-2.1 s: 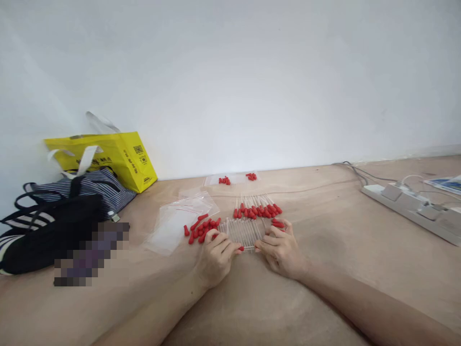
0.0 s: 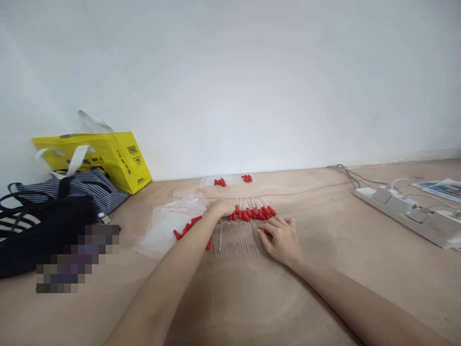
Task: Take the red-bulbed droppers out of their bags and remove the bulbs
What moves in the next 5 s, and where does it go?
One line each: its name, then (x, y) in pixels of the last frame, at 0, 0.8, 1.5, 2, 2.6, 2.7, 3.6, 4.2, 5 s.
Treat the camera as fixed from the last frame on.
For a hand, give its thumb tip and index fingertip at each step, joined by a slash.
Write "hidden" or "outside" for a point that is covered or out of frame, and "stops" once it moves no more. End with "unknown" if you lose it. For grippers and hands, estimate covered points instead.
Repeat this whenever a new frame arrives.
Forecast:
red rubber bulb: hidden (248, 236) (242, 247) (244, 251) (266, 224) (266, 224) (265, 226) (265, 226) hidden
clear glass dropper tube: hidden (226, 227) (234, 249) (236, 252) (207, 224) hidden hidden hidden hidden
right hand: (261, 229)/(260, 234) (248, 239)/(248, 243) (246, 248)/(242, 248) (250, 252)/(245, 255) (264, 224)/(269, 225) (263, 223)/(268, 225) (265, 221)/(267, 225) stops

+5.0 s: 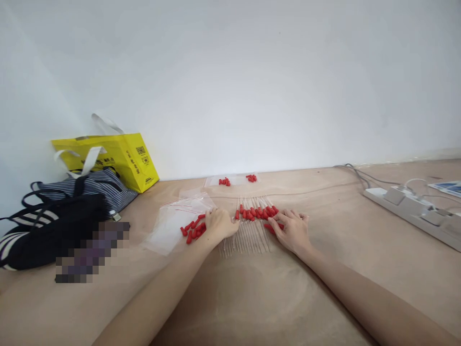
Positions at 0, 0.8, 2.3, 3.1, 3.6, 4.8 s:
red rubber bulb: (237, 214) (219, 222) (214, 245) (179, 230) (179, 235) (179, 235)
clear glass dropper tube: (238, 204) (230, 212) (254, 244) (245, 233) (248, 243) hidden
red rubber bulb: hidden hidden (243, 215) (243, 215) (247, 215) (255, 238)
clear glass dropper tube: hidden hidden hidden hidden (245, 203) (241, 240)
left hand: (237, 221)/(231, 228) (219, 224)/(217, 227) (216, 245)/(220, 247) (180, 226)/(180, 231) (174, 228)/(177, 228) (235, 239)/(240, 237)
right hand: (271, 218)/(273, 223) (268, 222)/(266, 221) (261, 245)/(257, 246) (255, 239)/(244, 230) (253, 217)/(252, 216) (254, 242)/(252, 238)

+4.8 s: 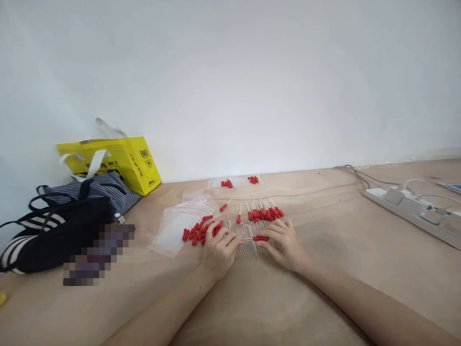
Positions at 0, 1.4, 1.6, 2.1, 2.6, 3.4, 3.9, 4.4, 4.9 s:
red rubber bulb: (260, 238) (276, 227) (276, 228) (276, 228) (276, 228) hidden hidden hidden hidden
clear glass dropper tube: (246, 240) (239, 228) (239, 233) hidden hidden hidden hidden hidden hidden
red rubber bulb: (223, 208) (223, 208) (223, 208) (223, 207) (222, 200) (242, 245) (243, 250) (244, 253) (234, 246)
clear glass dropper tube: (231, 201) (231, 201) (231, 201) (231, 201) (229, 195) (251, 244) (252, 250) (254, 253) (263, 235)
left hand: (241, 239)/(245, 237) (233, 225)/(237, 225) (236, 226)/(237, 227) (234, 218)/(230, 212) (223, 203)/(221, 206) (241, 245)/(243, 245) (240, 249)/(241, 254) (239, 252)/(241, 258) (229, 246)/(234, 244)
right hand: (260, 242)/(257, 238) (281, 220)/(282, 223) (283, 218)/(287, 223) (284, 218)/(284, 224) (291, 211)/(290, 218) (258, 245)/(253, 246) (261, 249)/(259, 253) (263, 252)/(261, 256) (276, 236)/(270, 237)

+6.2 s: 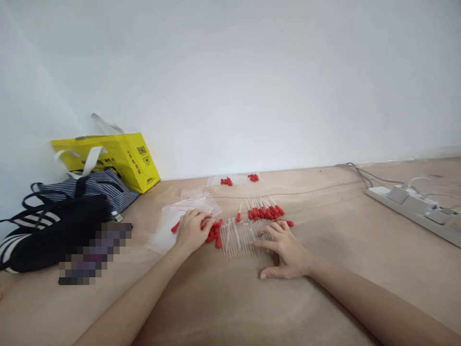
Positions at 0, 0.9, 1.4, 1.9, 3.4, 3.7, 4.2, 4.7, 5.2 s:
red rubber bulb: (238, 217) (232, 216) (239, 249) (221, 240) hidden hidden hidden hidden hidden
clear glass dropper tube: (240, 206) (240, 210) (247, 249) (258, 232) hidden hidden hidden hidden hidden
red rubber bulb: (251, 214) (251, 214) (251, 214) (251, 214) (253, 215) (242, 206) (235, 242) (239, 243) (241, 249)
clear glass dropper tube: (248, 204) (248, 204) (248, 204) (248, 204) (251, 202) (245, 200) (246, 240) (247, 243) (249, 249)
left hand: (213, 218)/(212, 219) (234, 219)/(234, 223) (242, 250)/(240, 250) (220, 242)/(222, 241) (259, 209)/(250, 217) (241, 209)/(237, 218) (232, 241)/(231, 242) (239, 242)/(243, 241) (240, 248)/(242, 249)
right hand: (262, 282)/(252, 246) (265, 232)/(261, 221) (254, 249)/(250, 249) (271, 236)/(266, 236) (282, 214)/(278, 222) (279, 217)/(275, 218) (250, 243)/(243, 236) (253, 241)/(246, 242) (255, 247)/(252, 249)

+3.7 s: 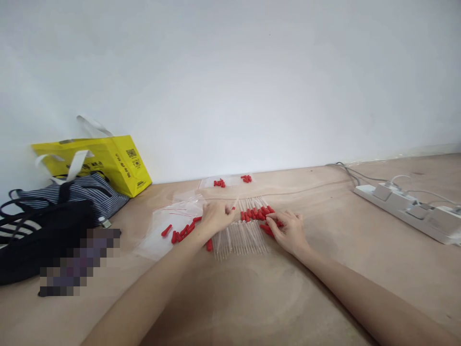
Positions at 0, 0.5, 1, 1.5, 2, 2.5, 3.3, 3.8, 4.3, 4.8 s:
red rubber bulb: (233, 209) (225, 245) (229, 246) (231, 252) (213, 247) (186, 225) (185, 226) hidden hidden hidden
clear glass dropper tube: (236, 202) (236, 243) (237, 245) (239, 252) (251, 244) (251, 226) (250, 233) hidden hidden hidden
red rubber bulb: hidden (242, 217) (242, 217) (242, 217) (242, 217) (242, 217) (242, 217) (244, 217) (233, 224) (215, 234)
clear glass dropper tube: hidden (240, 206) (240, 206) (240, 206) (240, 206) (240, 206) (240, 206) (242, 205) (232, 196) (228, 230)
left hand: (233, 211)/(229, 220) (223, 244)/(222, 245) (231, 245)/(235, 243) (232, 251)/(234, 252) (216, 246)/(222, 248) (192, 226)/(193, 218) (187, 220)/(188, 221) (245, 212)/(242, 213) (238, 205)/(235, 201) (214, 235)/(217, 236)
right hand: (270, 218)/(266, 220) (242, 245)/(235, 238) (244, 243)/(238, 245) (246, 249)/(244, 251) (259, 242)/(255, 243) (260, 231)/(249, 227) (257, 232)/(251, 235) (262, 228)/(261, 234) (262, 229)/(261, 234) (240, 244)/(234, 233)

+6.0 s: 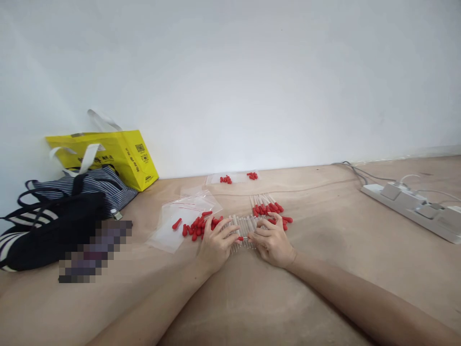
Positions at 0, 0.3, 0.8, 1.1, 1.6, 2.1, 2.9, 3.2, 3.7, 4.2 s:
red rubber bulb: (240, 238) (240, 239) (206, 214) (194, 213) (208, 213) hidden hidden hidden hidden hidden
clear glass dropper tube: (248, 238) (248, 239) (260, 219) (258, 225) hidden hidden hidden hidden hidden hidden
red rubber bulb: (255, 210) (255, 210) (255, 210) (255, 210) (255, 210) (248, 218) (233, 233) (237, 237) (240, 242) (210, 217)
clear glass dropper tube: (252, 201) (252, 201) (252, 201) (252, 201) (252, 201) (256, 200) (243, 230) (246, 235) (246, 243) (256, 219)
left hand: (237, 237)/(240, 241) (236, 237)/(240, 241) (204, 218)/(208, 214) (195, 216)/(192, 213) (215, 209)/(215, 209) (268, 207)/(261, 208) (232, 234)/(227, 239) (239, 241)/(239, 232) (237, 241)/(239, 245) (207, 221)/(212, 213)
right hand: (254, 238)/(249, 241) (254, 239)/(250, 241) (268, 225)/(257, 220) (264, 227)/(256, 225) (270, 218)/(266, 220) (274, 213)/(272, 217) (253, 230)/(243, 223) (254, 233)/(243, 235) (257, 240)/(248, 243) (265, 228)/(251, 218)

